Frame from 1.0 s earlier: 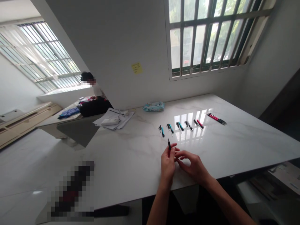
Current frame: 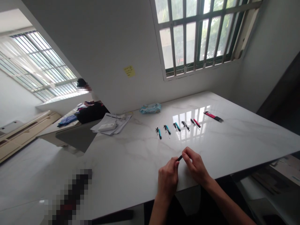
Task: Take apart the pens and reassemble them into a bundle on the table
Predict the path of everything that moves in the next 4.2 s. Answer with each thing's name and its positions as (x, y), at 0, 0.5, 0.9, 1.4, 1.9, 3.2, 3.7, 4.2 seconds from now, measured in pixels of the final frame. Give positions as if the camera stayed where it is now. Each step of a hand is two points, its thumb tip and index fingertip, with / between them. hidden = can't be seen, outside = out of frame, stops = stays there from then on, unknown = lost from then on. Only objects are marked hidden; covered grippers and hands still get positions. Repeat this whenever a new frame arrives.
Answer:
red pen with black trim: (178, 160) (174, 159) (166, 161) (157, 159) (154, 158) (172, 159) stops
black pen grip section: (180, 158) (176, 156) (168, 157) (157, 154) (154, 153) (173, 153) stops
left hand: (179, 162)/(182, 160) (174, 161)/(176, 160) (167, 160)/(169, 159) (156, 159)/(158, 158) (155, 159)/(155, 158) (172, 159)/(174, 164) (171, 159)/(174, 161) (171, 159)/(171, 159)
right hand: (183, 153)/(185, 160) (178, 153)/(176, 153) (164, 152)/(167, 152) (162, 141)/(160, 138) (162, 144)/(158, 143) (174, 154)/(170, 146) (174, 155)/(170, 144) (173, 153)/(168, 145)

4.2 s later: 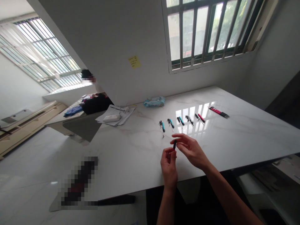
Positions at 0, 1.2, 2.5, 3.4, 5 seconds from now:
red pen with black trim: (173, 151) (160, 152) (157, 144) (159, 142) (162, 136)
black pen grip section: (174, 145) (165, 139) stops
thin ink refill: hidden (159, 143) (169, 152) (170, 146) hidden
left hand: (174, 150)/(174, 151) (161, 151)/(161, 152) (164, 141)/(161, 140) (163, 143)/(162, 142) unknown
right hand: (176, 145)/(172, 136) (169, 136)/(166, 135) (167, 150)/(165, 150) (171, 141)/(168, 139) (163, 146)/(165, 144)

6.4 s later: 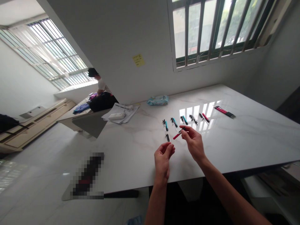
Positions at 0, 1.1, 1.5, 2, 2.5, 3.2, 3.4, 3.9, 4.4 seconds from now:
red pen with black trim: (178, 135) (173, 140) (173, 143) (171, 141) stops
left hand: (173, 144)/(171, 143) (166, 143)/(167, 142) (166, 144)/(166, 142) (166, 144)/(166, 144) (165, 149)/(166, 146) (161, 144)/(165, 140) (161, 144)/(165, 139) (161, 150)/(165, 143) (183, 153)/(178, 162)
right hand: (181, 130)/(179, 127) (174, 142)/(173, 142) (175, 141)/(172, 141) (172, 140)/(170, 140) (172, 142)/(169, 141) (174, 142)/(169, 140) (173, 142)/(168, 140) (189, 130)/(186, 127) (226, 113)/(227, 113)

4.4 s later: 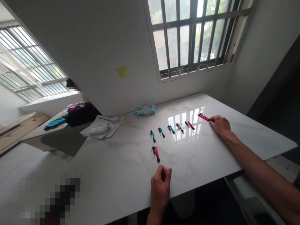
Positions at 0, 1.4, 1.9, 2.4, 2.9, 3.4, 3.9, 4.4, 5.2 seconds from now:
red pen with black trim: (208, 119) (173, 164) (170, 168) (163, 169) (160, 170) (160, 168) (159, 164) (162, 167) (167, 168)
black pen grip section: hidden (177, 160) (174, 164) (168, 163) (167, 163) (165, 160) (164, 156) (165, 156) (168, 157)
left hand: (171, 168)/(166, 179) (174, 167)/(176, 161) (171, 169)/(174, 164) (165, 165)/(171, 167) (164, 165)/(169, 169) (162, 167)/(164, 166) (162, 165)/(163, 164) (165, 165)/(166, 171) (169, 164)/(170, 164)
right hand: (210, 121)/(210, 120) (178, 155)/(186, 163) (173, 158)/(181, 164) (169, 159)/(169, 160) (168, 159)/(168, 156) (169, 144)/(164, 142) (167, 156)/(168, 156) (162, 162)/(171, 163) (169, 160)/(163, 148)

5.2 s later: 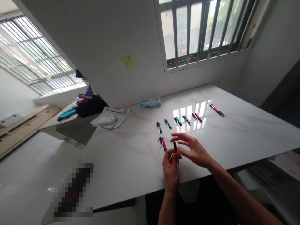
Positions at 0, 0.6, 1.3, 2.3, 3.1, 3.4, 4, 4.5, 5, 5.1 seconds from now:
red pen with black trim: (177, 154) (176, 154) (177, 154) (176, 152) (178, 152) (166, 152) (166, 142) (171, 136) stops
black pen grip section: (175, 146) (175, 145) (176, 136) stops
thin ink refill: hidden hidden (176, 146) (175, 145) (177, 145) (183, 142) (180, 152) (181, 142) stops
left hand: (176, 152)/(177, 153) (176, 153)/(177, 153) (176, 152)/(176, 153) (176, 152)/(176, 152) (179, 151)/(179, 152) (175, 146)/(173, 146) (173, 136)/(171, 136) (173, 138)/(173, 137) (172, 142)/(172, 139) (172, 140)/(172, 139)
right hand: (177, 148)/(171, 136) (176, 148)/(171, 137) (177, 140)/(174, 129) (175, 135)/(173, 132) (179, 141)/(177, 142) (184, 136)/(182, 136) (177, 148)/(177, 150) (181, 139)/(180, 137) stops

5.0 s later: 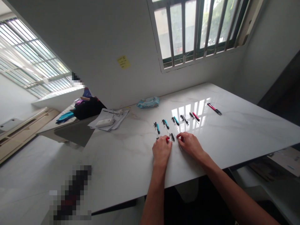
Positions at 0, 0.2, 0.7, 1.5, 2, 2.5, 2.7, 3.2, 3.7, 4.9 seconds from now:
red pen with black trim: (167, 139) (168, 139) (169, 136) (172, 160) (181, 158) (183, 143) (183, 140) (181, 138) (179, 136) (176, 141)
left hand: (170, 142)/(170, 140) (170, 141)/(170, 140) (171, 138)/(171, 136) (173, 153)/(171, 149) (177, 157)/(174, 155) (178, 156)/(174, 157) (178, 154)/(175, 149) (174, 144)/(177, 144) (172, 142)/(175, 140) (203, 186)/(214, 182)
right hand: (179, 139)/(177, 139) (178, 139)/(176, 139) (177, 139)/(175, 139) (175, 165)/(178, 165) (183, 152)/(183, 150) (186, 140)/(181, 136) (184, 141)/(178, 137) (186, 143)/(178, 141) (180, 141)/(176, 140) (192, 123)/(191, 120)

